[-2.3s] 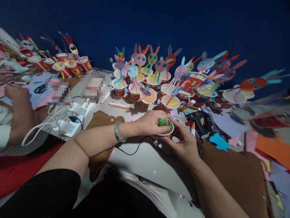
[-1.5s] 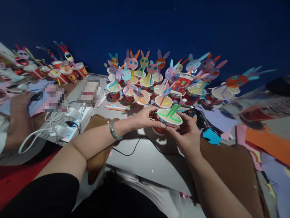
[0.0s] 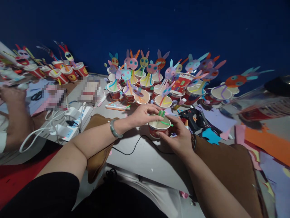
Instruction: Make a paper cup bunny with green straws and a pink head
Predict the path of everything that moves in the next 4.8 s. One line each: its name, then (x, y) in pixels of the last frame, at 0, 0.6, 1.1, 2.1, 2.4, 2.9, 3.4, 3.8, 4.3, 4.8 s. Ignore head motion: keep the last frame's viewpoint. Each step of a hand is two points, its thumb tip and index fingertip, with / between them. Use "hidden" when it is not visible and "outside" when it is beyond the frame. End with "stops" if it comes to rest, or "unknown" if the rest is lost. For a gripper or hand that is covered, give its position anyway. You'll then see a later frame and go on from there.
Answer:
red paper cup with green strips: (159, 126) (158, 127) (173, 119) (168, 120) (168, 120) (164, 123) (160, 126) stops
left hand: (167, 119)/(161, 118) (167, 116)/(162, 116) (157, 97)/(163, 106) (163, 109)/(158, 110) (161, 109)/(157, 111) (166, 111)/(163, 108) (168, 115)/(162, 118) stops
right hand: (156, 131)/(164, 116) (155, 132)/(161, 116) (179, 117)/(176, 113) (166, 124)/(178, 111) (165, 124)/(177, 111) (160, 127)/(172, 113) (156, 132)/(165, 116) (156, 132)/(165, 117) (157, 131)/(166, 116) (157, 131)/(167, 116)

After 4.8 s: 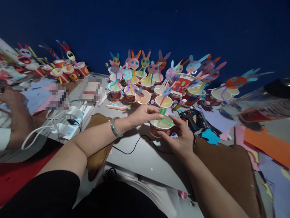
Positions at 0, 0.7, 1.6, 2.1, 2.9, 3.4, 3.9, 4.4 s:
red paper cup with green strips: (161, 126) (162, 125) (157, 122) (158, 130) (158, 138) stops
yellow glue pen: hidden hidden (181, 106) (181, 106) (181, 106) (183, 104) (191, 109) (172, 123)
left hand: (168, 115)/(162, 119) (167, 119)/(166, 114) (165, 111)/(164, 111) (167, 118)/(166, 118) (169, 131)/(168, 130) (168, 129)/(166, 128) (169, 127)/(167, 129) (167, 127)/(163, 131)
right hand: (157, 131)/(167, 116) (159, 130)/(169, 114) (204, 115)/(204, 109) (201, 114)/(200, 113) (184, 111)/(191, 107) (180, 105)/(184, 106) (195, 112)/(194, 108) (167, 131)/(170, 124)

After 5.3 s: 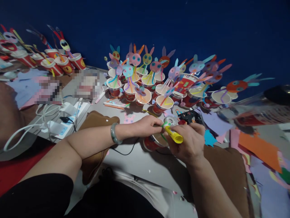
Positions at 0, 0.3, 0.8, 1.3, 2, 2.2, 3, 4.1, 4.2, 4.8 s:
yellow glue pen: (173, 134) (183, 130) (177, 133) (179, 132) (172, 137) (186, 132) (181, 133) (181, 132) (188, 132) (177, 138)
right hand: (166, 131)/(169, 130) (174, 128)/(179, 126) (169, 128)/(172, 128) (171, 128)/(175, 128) (167, 131)/(170, 129) (174, 128)/(182, 126) (170, 128)/(176, 126) (172, 127)/(178, 126) (176, 127)/(182, 126) (167, 131)/(171, 129)

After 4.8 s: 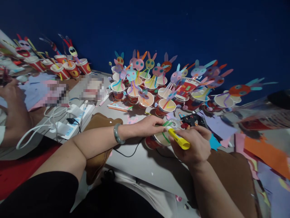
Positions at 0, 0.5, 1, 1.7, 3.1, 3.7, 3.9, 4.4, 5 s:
yellow glue pen: (179, 138) (179, 138) (180, 138) (181, 133) (193, 131) (180, 136) (180, 134) (183, 132) (187, 133)
right hand: (169, 134)/(174, 132) (169, 134)/(174, 133) (170, 134)/(176, 132) (173, 130)/(177, 128) (180, 129)/(188, 128) (171, 133)/(176, 132) (172, 130)/(176, 129) (174, 129)/(179, 127) (176, 130)/(182, 129)

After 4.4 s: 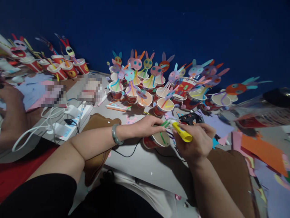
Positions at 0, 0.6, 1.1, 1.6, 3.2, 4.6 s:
yellow glue pen: (181, 131) (186, 132) (181, 137) (174, 137) (211, 118) (190, 120)
right hand: (172, 128)/(177, 126) (174, 129)/(180, 128) (170, 133)/(176, 131) (167, 132)/(172, 132) (202, 116)/(206, 111) (183, 120)/(187, 112)

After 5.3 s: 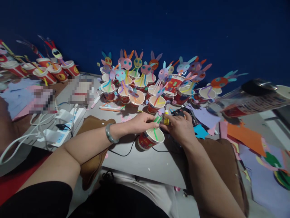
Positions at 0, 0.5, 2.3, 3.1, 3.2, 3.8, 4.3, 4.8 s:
red paper cup with green strips: (151, 137) (150, 138) (158, 134) (156, 130) (156, 130) stops
yellow glue pen: (167, 117) (158, 113) hidden hidden hidden hidden hidden hidden
black hot glue gun: (179, 113) (181, 114) (183, 121) (182, 119) (182, 119) (178, 119) stops
left hand: (161, 126)/(152, 127) (162, 127)/(151, 127) (168, 123)/(155, 123) (164, 115)/(157, 119) (162, 115)/(156, 119) (160, 115)/(152, 119) stops
right hand: (164, 121)/(165, 116) (180, 118)/(183, 119) (177, 126)/(178, 132) unknown

